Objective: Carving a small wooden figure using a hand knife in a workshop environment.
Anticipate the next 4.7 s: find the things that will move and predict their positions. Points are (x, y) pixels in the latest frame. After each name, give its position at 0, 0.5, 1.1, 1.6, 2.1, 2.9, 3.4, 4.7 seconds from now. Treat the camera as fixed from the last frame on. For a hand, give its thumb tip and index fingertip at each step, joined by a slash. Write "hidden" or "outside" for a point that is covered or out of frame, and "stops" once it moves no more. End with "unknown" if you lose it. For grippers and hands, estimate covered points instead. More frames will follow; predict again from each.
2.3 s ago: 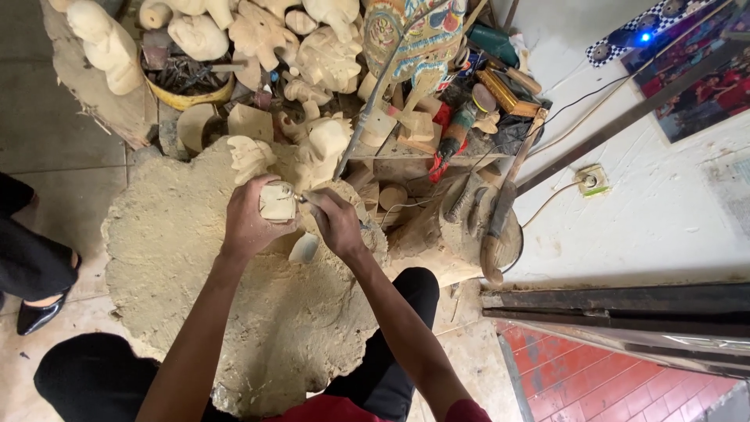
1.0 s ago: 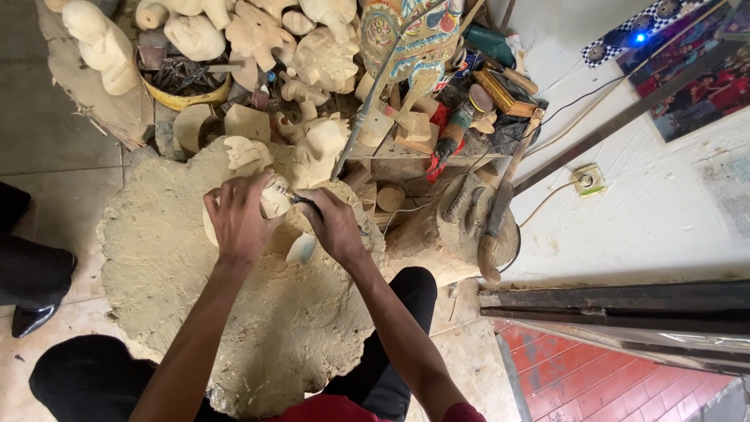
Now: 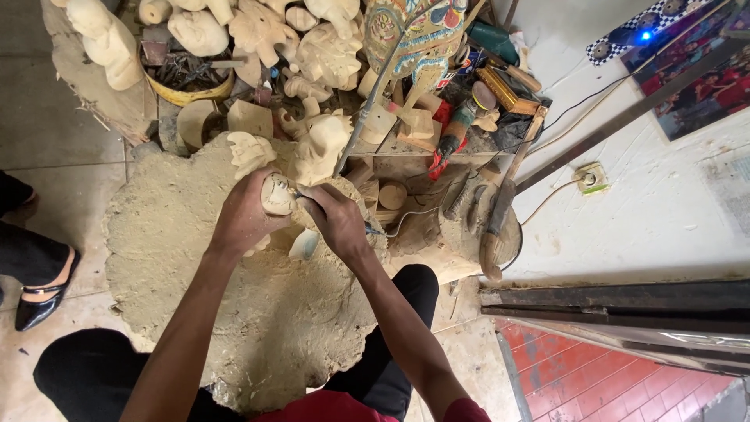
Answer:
left hand: (290, 219)/(279, 170) (301, 215)/(283, 178) (302, 214)/(281, 175) (293, 215)/(278, 172) (292, 214)/(279, 172) (293, 215)/(277, 172) (290, 215)/(271, 170) (285, 202)/(255, 166)

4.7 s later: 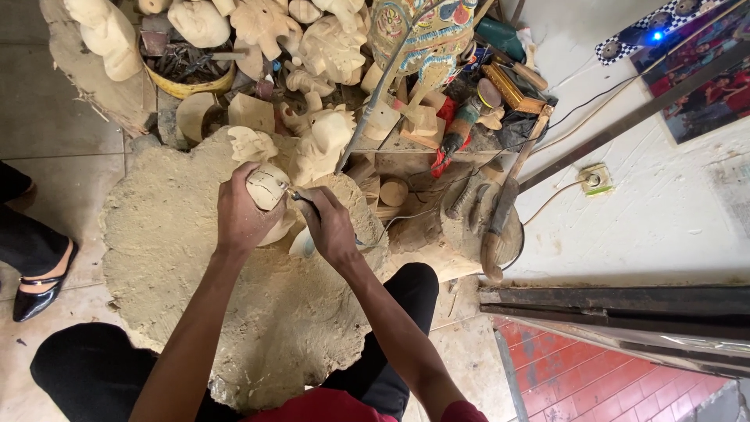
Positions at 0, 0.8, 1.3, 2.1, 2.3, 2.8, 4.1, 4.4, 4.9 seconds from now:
left hand: (286, 201)/(256, 163) (289, 197)/(263, 157) (290, 195)/(263, 157) (290, 196)/(263, 158) (289, 197)/(260, 160) (287, 203)/(256, 163) (274, 217)/(278, 167) (290, 237)/(281, 165) (293, 217)/(275, 163)

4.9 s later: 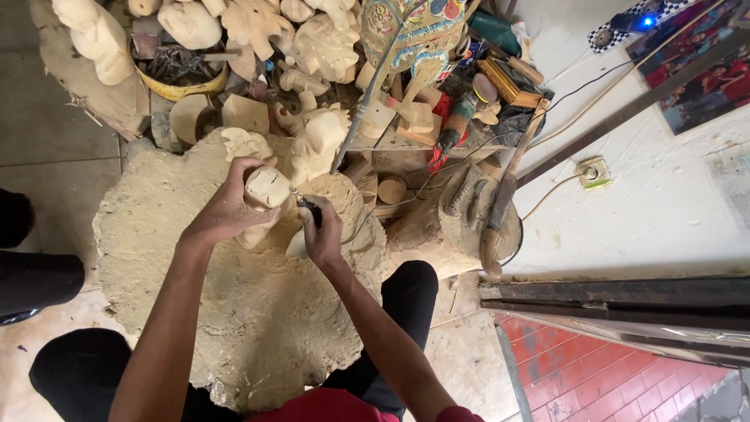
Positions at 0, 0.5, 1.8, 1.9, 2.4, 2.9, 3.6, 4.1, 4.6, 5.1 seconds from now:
small black corded carving tool: (312, 211) (308, 211) (309, 209) (317, 211) (313, 204) (309, 200) stops
left hand: (288, 216)/(269, 163) (289, 203)/(267, 159) (291, 200)/(260, 162) (295, 202)/(265, 161) (284, 210)/(268, 149) stops
right hand: (302, 207)/(303, 199) (298, 208)/(303, 201) (299, 204)/(302, 199) (305, 205)/(307, 199) (302, 201)/(301, 192) (300, 195)/(297, 185) stops

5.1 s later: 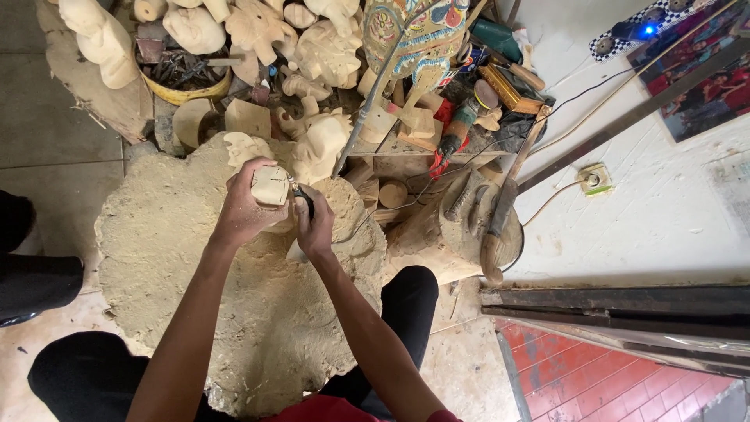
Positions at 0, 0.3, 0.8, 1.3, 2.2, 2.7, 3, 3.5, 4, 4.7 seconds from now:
left hand: (286, 212)/(273, 163) (286, 211)/(273, 164) (285, 212)/(273, 163) (285, 210)/(272, 163) (286, 211)/(273, 163) (289, 212)/(277, 162) (285, 213)/(272, 165) (284, 212)/(263, 150) (283, 204)/(263, 145) (278, 215)/(270, 165)
right hand: (300, 195)/(298, 183) (298, 196)/(296, 185) (299, 186)/(298, 177) (297, 184)/(295, 176) (303, 197)/(301, 190) (298, 207)/(295, 198) (298, 205)/(296, 198) (307, 210)/(306, 200) stops

